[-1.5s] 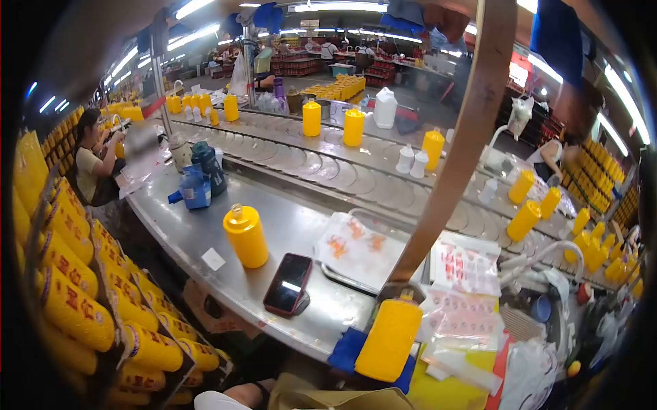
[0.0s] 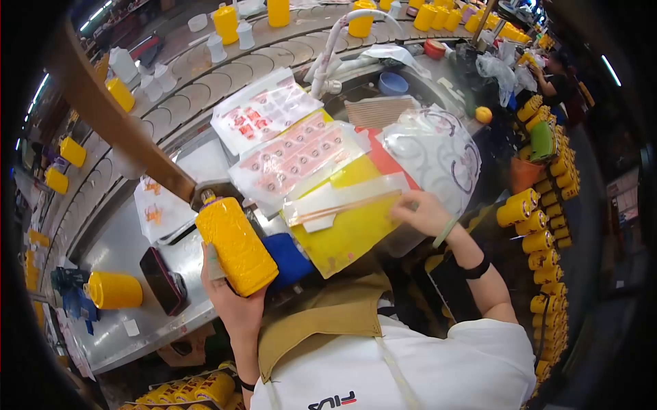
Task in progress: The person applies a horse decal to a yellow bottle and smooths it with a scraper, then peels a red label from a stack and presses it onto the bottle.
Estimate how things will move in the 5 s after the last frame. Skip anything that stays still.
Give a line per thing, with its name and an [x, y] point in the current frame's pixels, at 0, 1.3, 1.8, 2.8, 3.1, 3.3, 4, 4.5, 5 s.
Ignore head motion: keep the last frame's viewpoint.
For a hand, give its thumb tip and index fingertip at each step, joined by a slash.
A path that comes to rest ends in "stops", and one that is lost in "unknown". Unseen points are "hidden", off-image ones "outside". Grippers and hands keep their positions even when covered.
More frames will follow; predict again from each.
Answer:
horse decal: hidden hidden [187, 188] [255, 222] [259, 230] [265, 235] [275, 244] stops
green and black scraper: hidden [307, 217] [291, 217] [259, 214] stops
left hand: [268, 275]/[211, 246] [179, 185]/[173, 175] [170, 200]/[161, 191] [203, 226]/[202, 213] [212, 236]/[201, 216] [213, 243]/[201, 222] stops
right hand: [393, 214]/[394, 212] [283, 225]/[282, 218] [269, 226]/[269, 220] [229, 220]/[231, 203] [231, 228]/[233, 202] stops

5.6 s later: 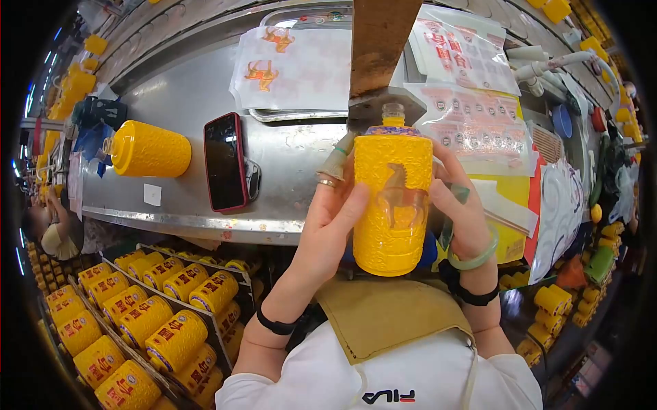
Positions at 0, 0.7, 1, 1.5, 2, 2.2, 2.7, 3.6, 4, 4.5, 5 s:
green and black scraper: [458, 194] [456, 196] [456, 195] [456, 195] [456, 195] [455, 196] [455, 195] [454, 197] [466, 176] [455, 122] [439, 217]
right hand: [426, 183]/[423, 142] [416, 192]/[422, 142] [418, 191]/[422, 141] [421, 190]/[422, 141] [418, 193]/[421, 141] [415, 194]/[421, 140] [425, 185]/[423, 146] [421, 188]/[423, 146] [462, 173]/[463, 134] [465, 129]/[455, 89] [455, 201]/[454, 181]

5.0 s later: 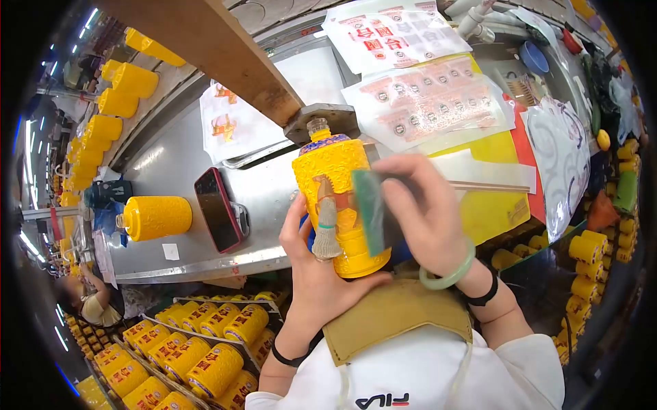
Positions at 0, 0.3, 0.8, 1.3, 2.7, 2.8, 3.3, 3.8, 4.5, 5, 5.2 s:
horse decal: [340, 202] [330, 205] [331, 205] [331, 204] [353, 193] [353, 193] [343, 196] [332, 196] [332, 201] [336, 201] [339, 197]
green and black scraper: [378, 210] [402, 190] [392, 187] [394, 187] [330, 116] [322, 159] [334, 273] [354, 210] [411, 195] [398, 200] [401, 195]
left hand: [396, 273]/[332, 195] [364, 252]/[316, 199] [361, 252]/[313, 200] [362, 251]/[313, 198] [366, 249]/[291, 206] [369, 251]/[295, 205] [362, 253]/[296, 203] [357, 252]/[290, 196] [398, 272]/[357, 197] [383, 278]/[315, 210] [371, 255]/[321, 209]
right hand: [390, 190]/[383, 171] [412, 173]/[405, 163] [351, 201]/[371, 182] [361, 187]/[374, 186] [352, 127]/[335, 99] [341, 164]/[322, 136] [375, 262]/[351, 263] [377, 248]/[350, 249] [421, 179]/[415, 162] [411, 182]/[404, 165] [413, 181]/[406, 157]

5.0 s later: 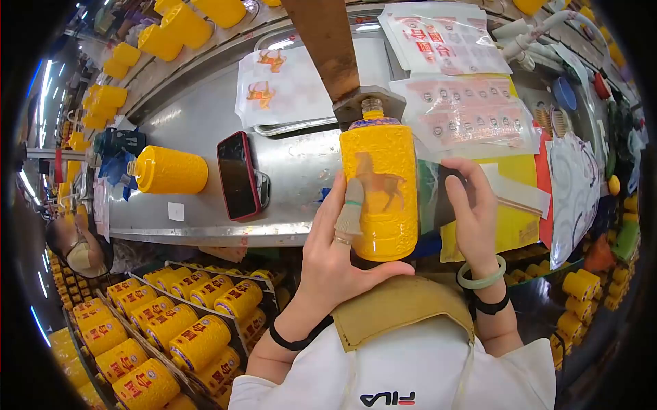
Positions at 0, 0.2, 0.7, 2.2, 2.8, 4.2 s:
green and black scraper: [434, 195] [439, 190] [401, 215] [402, 168] [422, 189] [457, 185]
left hand: [409, 268]/[358, 188] [396, 244]/[358, 190] [389, 242]/[344, 185] [403, 248]/[345, 183] [406, 259]/[352, 187] [355, 255]/[335, 179]
right hand: [450, 180]/[445, 163] [453, 179]/[449, 156] [418, 245]/[397, 240] [425, 203]/[403, 195] [437, 183]/[453, 143] [469, 176]/[470, 156]

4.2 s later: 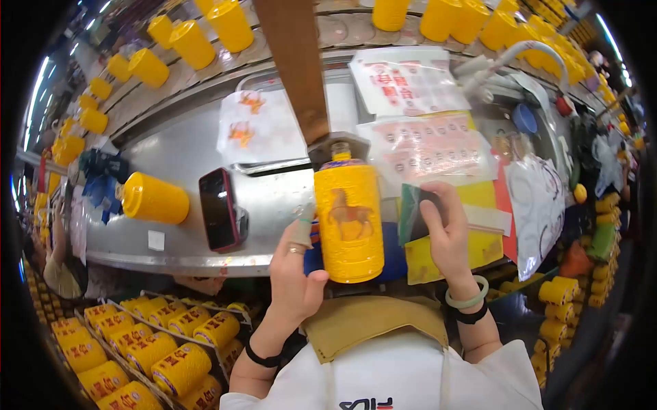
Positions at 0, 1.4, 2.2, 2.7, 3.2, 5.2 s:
green and black scraper: [416, 212] hidden [392, 260] [402, 247] stops
left hand: [330, 271]/[309, 211] [379, 274]/[331, 223] [348, 261]/[313, 209] unknown
right hand: [426, 203]/[426, 187] [512, 141]/[515, 138] [368, 259]/[372, 250] [365, 251]/[383, 241] stops

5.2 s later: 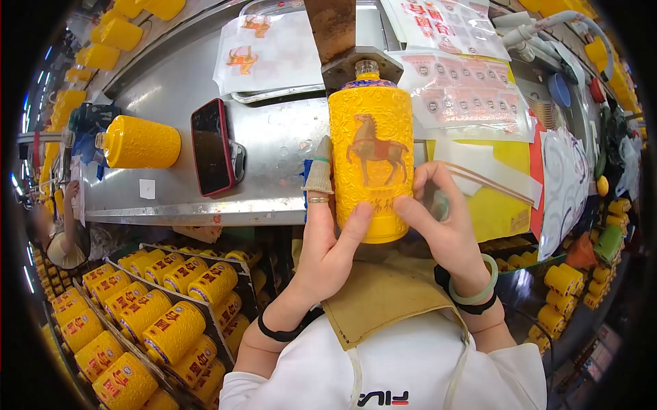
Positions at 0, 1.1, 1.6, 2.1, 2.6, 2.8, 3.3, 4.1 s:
horse decal: [377, 150] [374, 149] [370, 149] [373, 148] [372, 143] [376, 143] [400, 145] hidden
green and black scraper: [440, 207] [408, 188] [526, 191] [492, 147] [497, 145] [496, 148] [500, 194] [443, 249]
small red text decal: [382, 201] [381, 203] [375, 203] [376, 200] [375, 195] [381, 197] [405, 196] hidden
thin gold decal strip: [491, 183] [491, 183] [491, 183] [466, 155] [469, 150] [469, 149] [465, 171] [388, 236]
left hand: [366, 206]/[335, 145] [389, 216]/[337, 150] [386, 232]/[402, 200] [380, 237]/[332, 182] [367, 227]/[320, 174] [365, 219]/[317, 168] [375, 222]/[324, 170] [369, 241]/[326, 176]
right hand: [395, 202]/[412, 193] [432, 177]/[420, 159] [535, 145]/[526, 142] [472, 153]/[477, 139] [479, 148]/[479, 142] [478, 151]/[480, 143] [474, 185]/[480, 183] [405, 245]/[412, 238]

